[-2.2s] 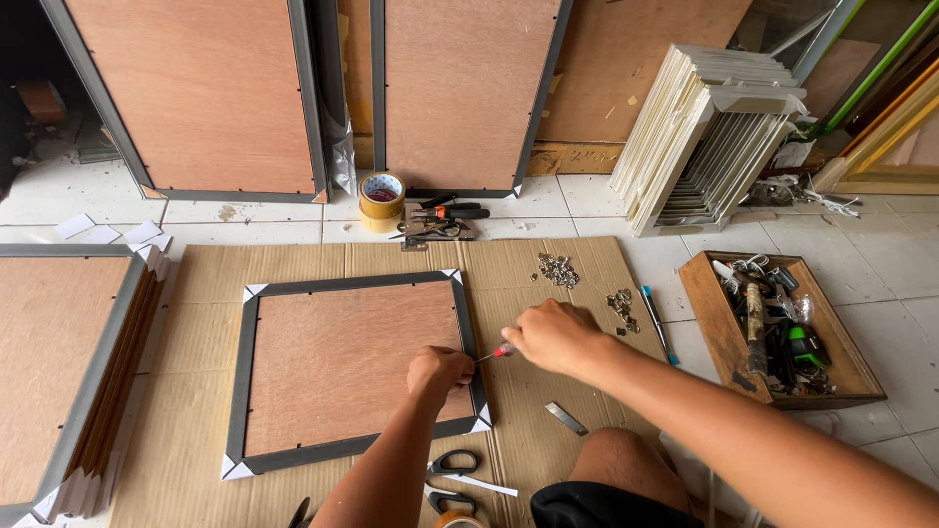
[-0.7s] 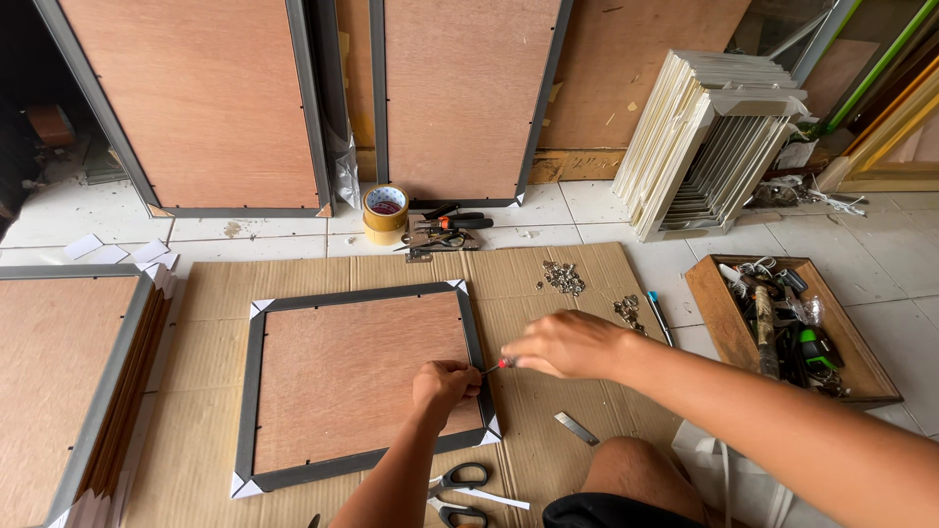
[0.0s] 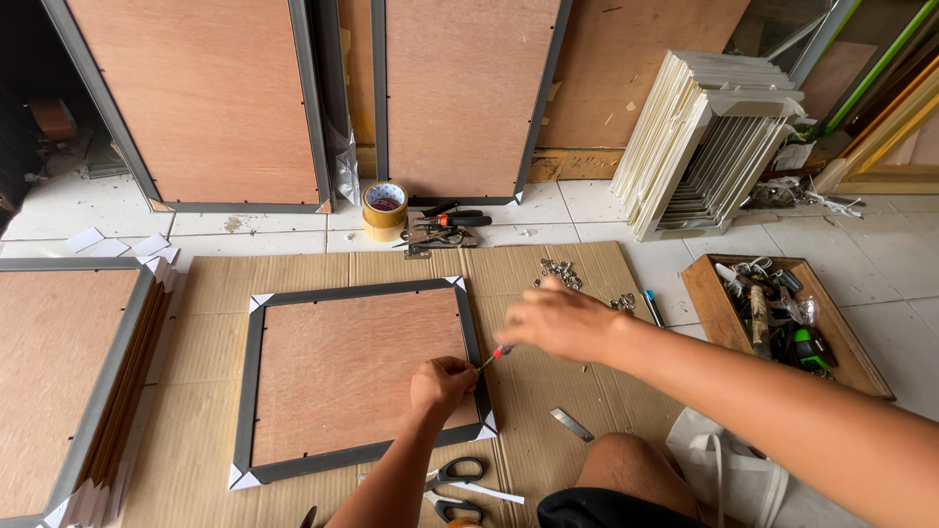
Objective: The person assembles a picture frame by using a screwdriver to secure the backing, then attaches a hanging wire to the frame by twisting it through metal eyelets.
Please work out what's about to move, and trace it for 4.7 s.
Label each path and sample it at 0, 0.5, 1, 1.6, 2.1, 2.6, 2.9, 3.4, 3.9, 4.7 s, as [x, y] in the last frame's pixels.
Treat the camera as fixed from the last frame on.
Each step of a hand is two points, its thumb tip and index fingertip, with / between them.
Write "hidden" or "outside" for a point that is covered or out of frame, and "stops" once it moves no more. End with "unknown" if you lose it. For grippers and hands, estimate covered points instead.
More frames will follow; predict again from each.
red-collared screwdriver: [500, 352] [499, 359] [497, 358] [504, 353] [498, 355] [490, 357] [495, 359] [498, 357] [502, 353] [555, 340]
right hand: [522, 334]/[503, 341] [528, 361]/[504, 351] [504, 352]/[511, 356] [508, 356]/[495, 311] [526, 345]/[508, 344] [496, 351]/[477, 345] [523, 341]/[506, 349] [515, 358]/[501, 351] [511, 351]/[508, 353] [579, 340]/[570, 353]

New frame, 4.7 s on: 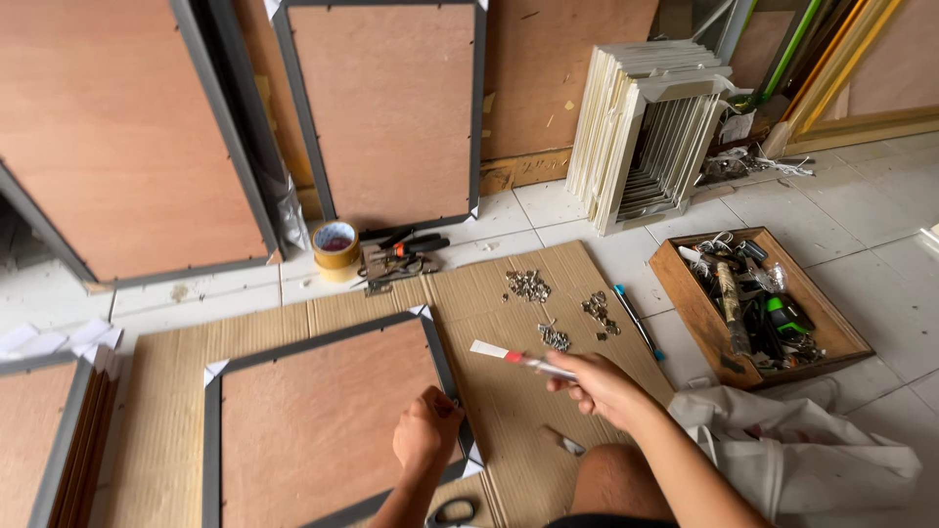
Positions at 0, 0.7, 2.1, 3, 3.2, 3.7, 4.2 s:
red-collared screwdriver: [522, 359] [591, 321] [491, 400] [436, 420] [434, 416] [432, 420] [428, 432]
small gray picture frame with plywood backing: [335, 433] [335, 433] [354, 421] [400, 408] stops
left hand: [454, 413]/[450, 412] [508, 305]/[509, 307] [255, 495]/[263, 483] [410, 448]/[419, 439] [416, 450]/[418, 449] [409, 448]/[409, 453] [390, 459]/[392, 460]
right hand: [546, 356]/[540, 371] [584, 342]/[585, 346] [484, 424]/[483, 422] [418, 445]/[422, 443] [420, 444]/[420, 440] [420, 448]/[420, 446] [429, 446]/[443, 452]

